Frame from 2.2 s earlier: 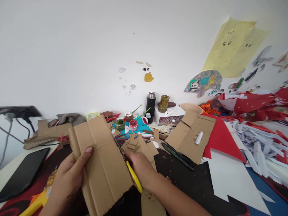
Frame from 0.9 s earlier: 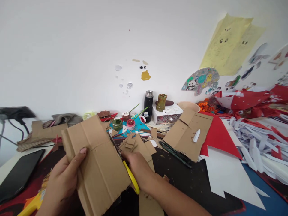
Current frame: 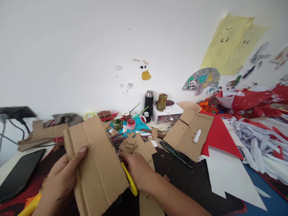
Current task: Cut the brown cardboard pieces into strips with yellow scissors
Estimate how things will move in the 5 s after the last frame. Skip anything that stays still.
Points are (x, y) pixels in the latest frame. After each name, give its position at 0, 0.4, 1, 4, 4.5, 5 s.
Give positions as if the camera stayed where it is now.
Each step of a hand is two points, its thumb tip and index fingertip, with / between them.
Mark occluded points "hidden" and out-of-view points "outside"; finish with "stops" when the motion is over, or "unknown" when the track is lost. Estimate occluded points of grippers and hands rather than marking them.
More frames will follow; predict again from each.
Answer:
brown cardboard piece: (96, 164) (96, 164) (102, 165) (101, 166) (105, 168) (109, 169)
scissors with yellow and red handles: (122, 164) (123, 164) (125, 163) (125, 164) (126, 162) (128, 162)
left hand: (97, 148)/(91, 148) (96, 149)/(91, 148) (100, 150)/(96, 151) (102, 151)/(96, 152) (107, 153)/(99, 156) (110, 156)/(102, 158)
right hand: (116, 173)/(110, 160) (117, 173)/(111, 165) (118, 164)/(112, 159) (117, 170)/(111, 163) (119, 163)/(113, 160) (117, 161)/(115, 158)

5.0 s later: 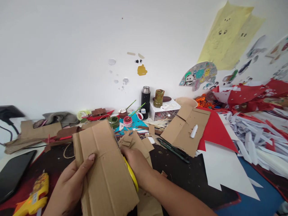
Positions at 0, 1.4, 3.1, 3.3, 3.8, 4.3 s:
brown cardboard piece: (104, 169) (99, 172) (90, 177) (91, 177) (88, 175) (91, 178)
scissors with yellow and red handles: (125, 160) (123, 162) (118, 166) (117, 166) (119, 163) (118, 165)
left hand: (104, 155)/(97, 157) (78, 156)/(81, 154) (86, 149)/(80, 145) (88, 150)/(84, 146) (82, 150)/(77, 144) (90, 153)/(83, 146)
right hand: (113, 160)/(111, 157) (114, 165)/(110, 163) (110, 173)/(104, 167) (111, 173)/(104, 166) (112, 168)/(107, 164) (115, 173)/(110, 164)

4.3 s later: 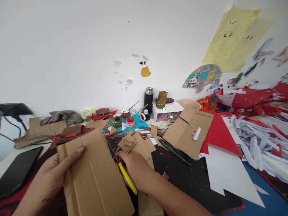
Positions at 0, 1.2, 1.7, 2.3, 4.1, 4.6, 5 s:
brown cardboard piece: (94, 176) (89, 177) (95, 174) hidden (94, 172) (85, 178) (100, 178)
scissors with yellow and red handles: (120, 164) (119, 169) (121, 166) (122, 164) (121, 166) (130, 154) (135, 151)
left hand: (94, 151)/(88, 144) (87, 153)/(82, 148) (94, 153)/(87, 146) unknown
right hand: (117, 172)/(113, 163) (116, 170)/(112, 169) (114, 168)/(109, 165) (115, 167)/(112, 164) (114, 175)/(111, 173) (118, 147)/(118, 155) (121, 143)/(120, 150)

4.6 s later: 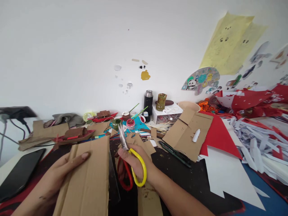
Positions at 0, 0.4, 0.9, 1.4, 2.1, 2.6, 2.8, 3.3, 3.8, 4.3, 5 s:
brown cardboard piece: (86, 179) (100, 178) (98, 165) (110, 153) (96, 145) (106, 134) (98, 136) (76, 130) (87, 123) (89, 127) (89, 127)
scissors with yellow and red handles: (129, 155) (134, 153) (141, 143) (147, 140) (137, 149) (142, 143) (135, 152) (120, 166) (117, 172) (116, 176) (117, 175)
left hand: (96, 155)/(92, 153) (95, 159)/(101, 153) (93, 159)/(89, 153) (94, 173)/(97, 154) (74, 144)/(69, 142) (85, 149)/(95, 146) (93, 144)/(94, 144) (67, 130)/(63, 141) (77, 121)/(73, 130) (79, 123)/(75, 133) (79, 123)/(75, 132)
right hand: (118, 148)/(118, 157) (121, 144)/(120, 151) (133, 133)/(131, 139) (141, 128)/(140, 136) (131, 135)/(127, 147) (133, 133)/(132, 140) (125, 141)/(124, 146) (112, 159)/(105, 168) (98, 181)/(106, 183) (101, 186)/(109, 186) (99, 187)/(109, 185)

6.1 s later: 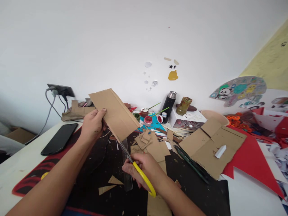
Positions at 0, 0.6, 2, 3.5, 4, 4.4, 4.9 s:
right hand: (118, 170)/(125, 170) (118, 172)/(124, 172) (120, 169)/(126, 172) (124, 166)/(134, 173) (119, 170)/(125, 174) (116, 173)/(123, 173) (120, 166)/(130, 173)

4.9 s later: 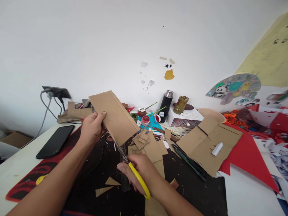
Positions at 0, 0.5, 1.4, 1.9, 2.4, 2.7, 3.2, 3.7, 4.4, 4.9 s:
left hand: (108, 112)/(103, 120) (109, 111)/(102, 120) (108, 112)/(104, 120) (110, 113)/(105, 122) (112, 114)/(106, 121) (111, 114)/(105, 121) (110, 113)/(105, 121) (112, 115)/(108, 123) (110, 114)/(106, 123) (111, 115)/(109, 124)
right hand: (116, 167)/(127, 174) (119, 166)/(131, 173) (112, 174)/(120, 174) (114, 169)/(124, 174) (119, 167)/(131, 174) (120, 168)/(130, 176) (115, 171)/(121, 176) (114, 170)/(121, 173) (115, 164)/(122, 170) (116, 164)/(125, 171)

